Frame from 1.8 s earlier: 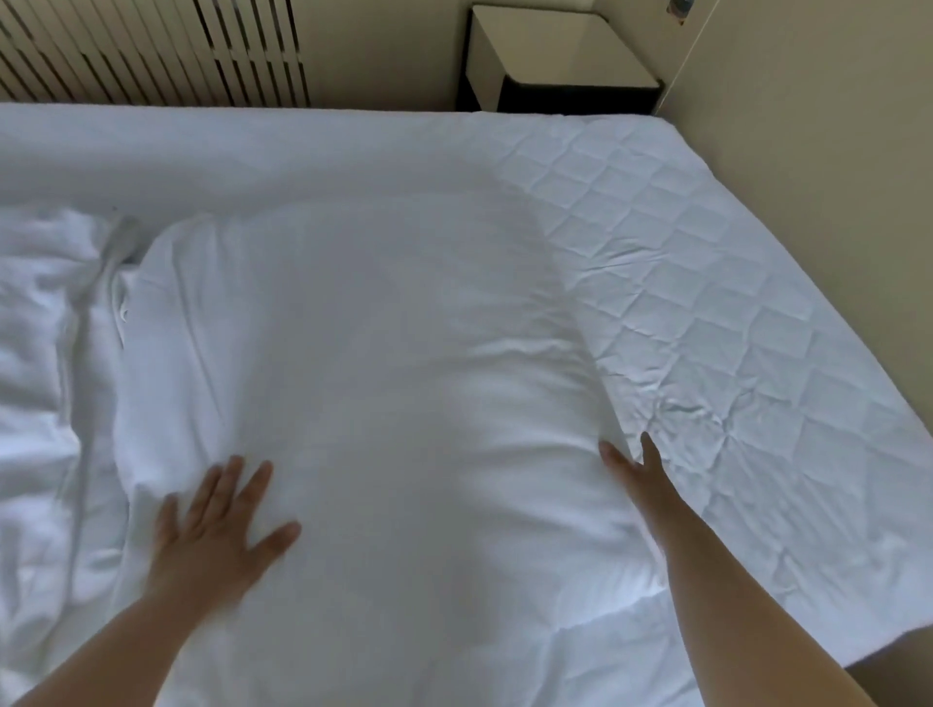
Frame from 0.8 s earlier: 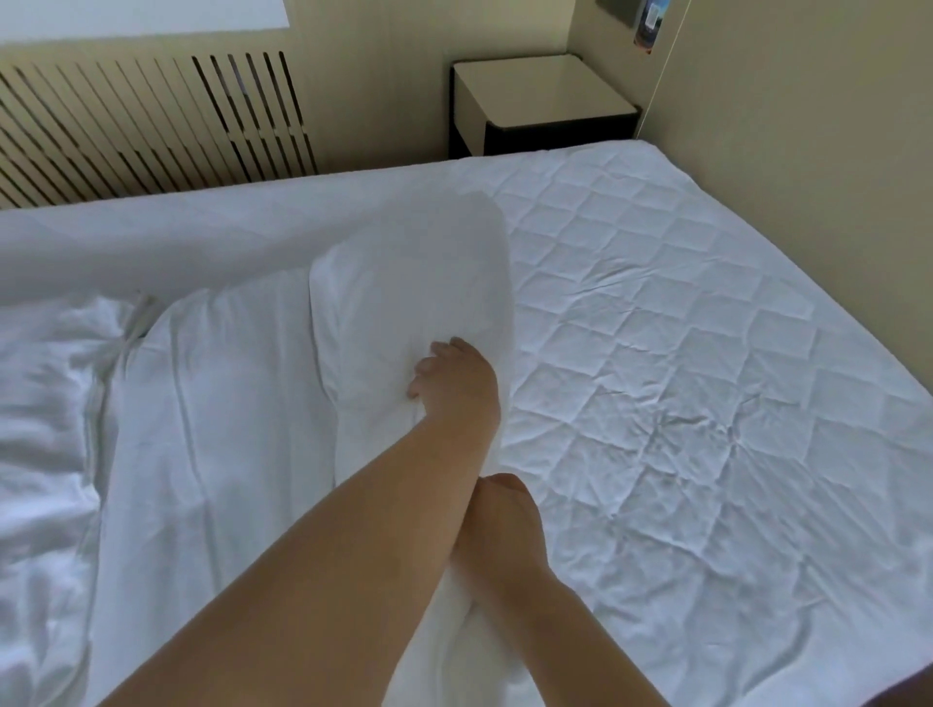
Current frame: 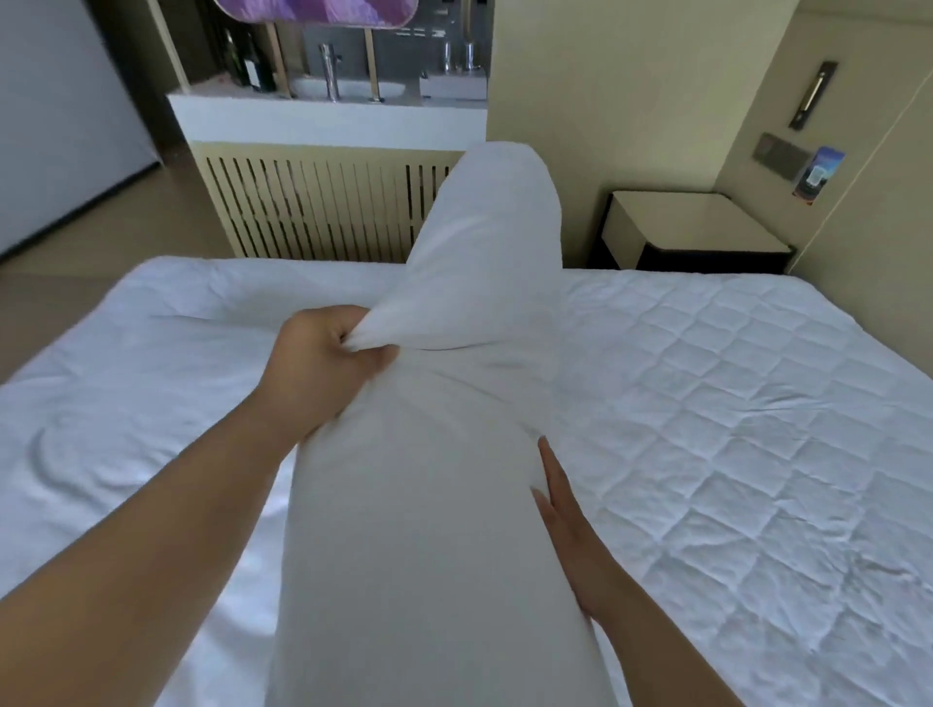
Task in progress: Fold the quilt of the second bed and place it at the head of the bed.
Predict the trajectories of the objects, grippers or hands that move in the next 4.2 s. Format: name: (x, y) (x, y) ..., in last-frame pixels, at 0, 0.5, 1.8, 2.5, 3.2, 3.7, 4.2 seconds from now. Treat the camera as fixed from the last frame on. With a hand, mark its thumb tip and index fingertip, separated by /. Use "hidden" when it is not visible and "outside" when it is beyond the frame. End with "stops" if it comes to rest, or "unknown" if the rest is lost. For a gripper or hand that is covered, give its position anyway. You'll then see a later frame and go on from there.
white quilt: (437, 437) outside (141, 418) (128, 425) (45, 530) (52, 508) (99, 473)
left hand: (392, 345)/(393, 353) outside (229, 297)/(212, 280) (216, 305)/(219, 275) (24, 472)/(62, 414) outside outside
right hand: (517, 478)/(541, 431) outside (159, 479)/(276, 437) (184, 544)/(261, 486) outside (175, 504)/(266, 452) (230, 483)/(318, 464)

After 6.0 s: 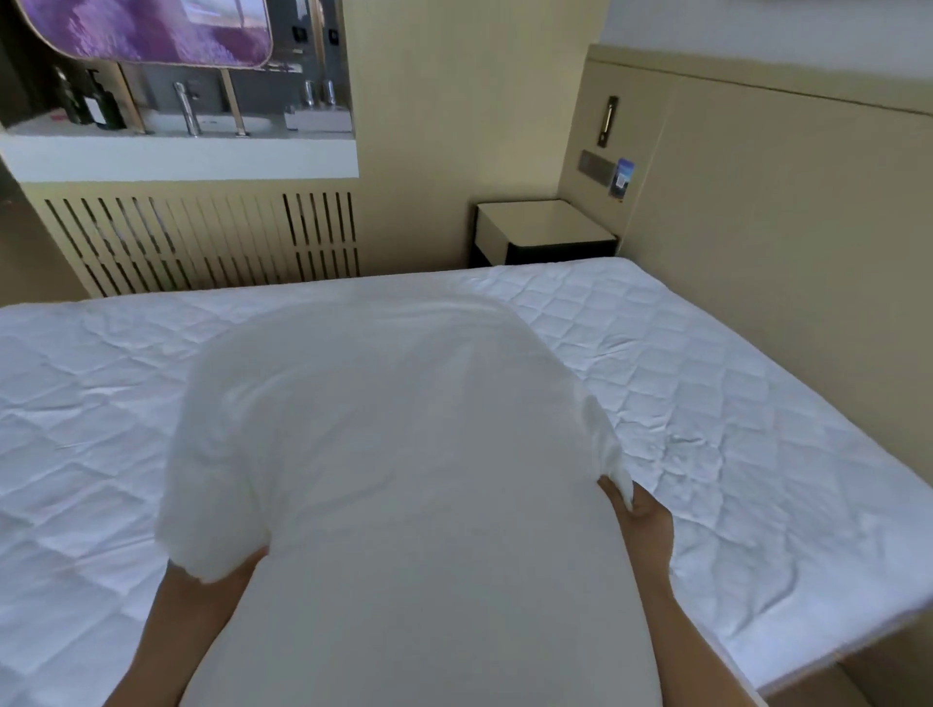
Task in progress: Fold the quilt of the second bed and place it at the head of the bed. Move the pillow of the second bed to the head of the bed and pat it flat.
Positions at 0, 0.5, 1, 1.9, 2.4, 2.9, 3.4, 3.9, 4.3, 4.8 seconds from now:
white quilt: hidden hidden (742, 374) (707, 362) (716, 364) (724, 367) (722, 359) (707, 367) (707, 367) hidden

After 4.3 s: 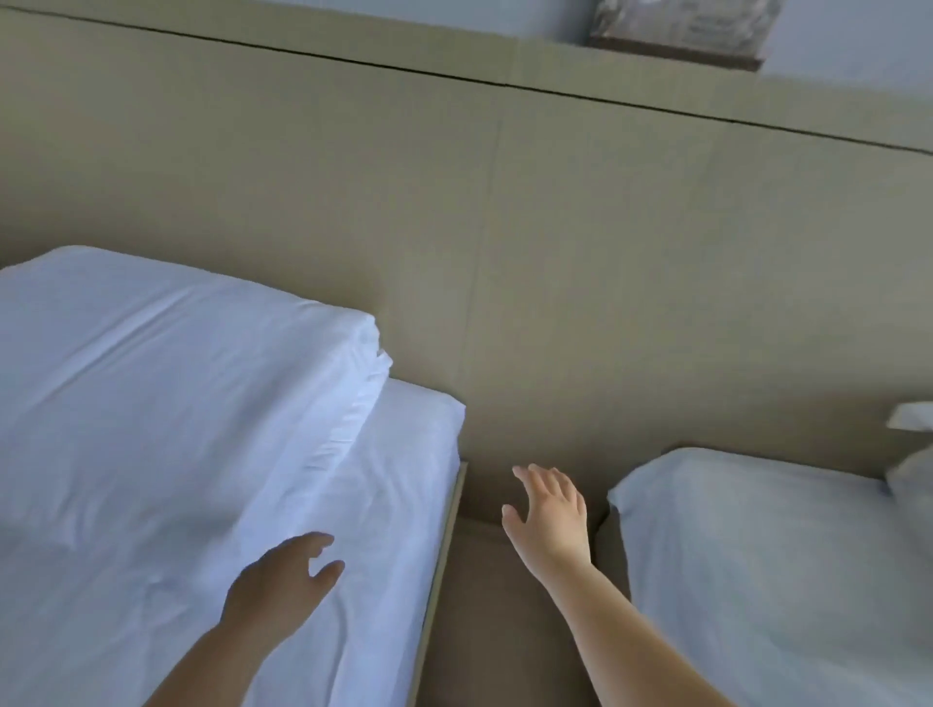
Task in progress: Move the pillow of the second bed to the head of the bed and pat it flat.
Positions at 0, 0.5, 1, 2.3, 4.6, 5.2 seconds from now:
white pillow: hidden outside outside outside (90, 267) (124, 264)
left hand: (350, 549)/(345, 524) outside outside outside/(812, 681) outside outside
right hand: (506, 491)/(513, 452) outside outside outside (126, 195)/(121, 168) (177, 222)/(179, 209)

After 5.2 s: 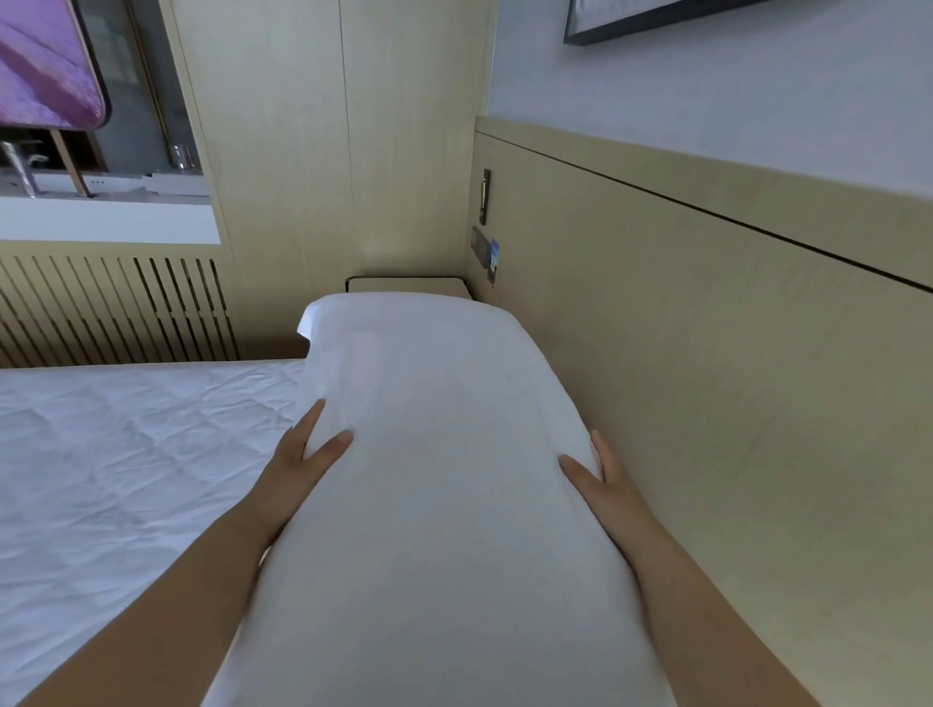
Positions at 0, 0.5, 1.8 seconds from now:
white pillow: (445, 496) (434, 544) (426, 644)
left hand: (352, 424)/(329, 387) (348, 559)/(303, 488) outside/(238, 650)
right hand: (558, 451)/(585, 422) (547, 510)/(592, 478) outside/(672, 638)

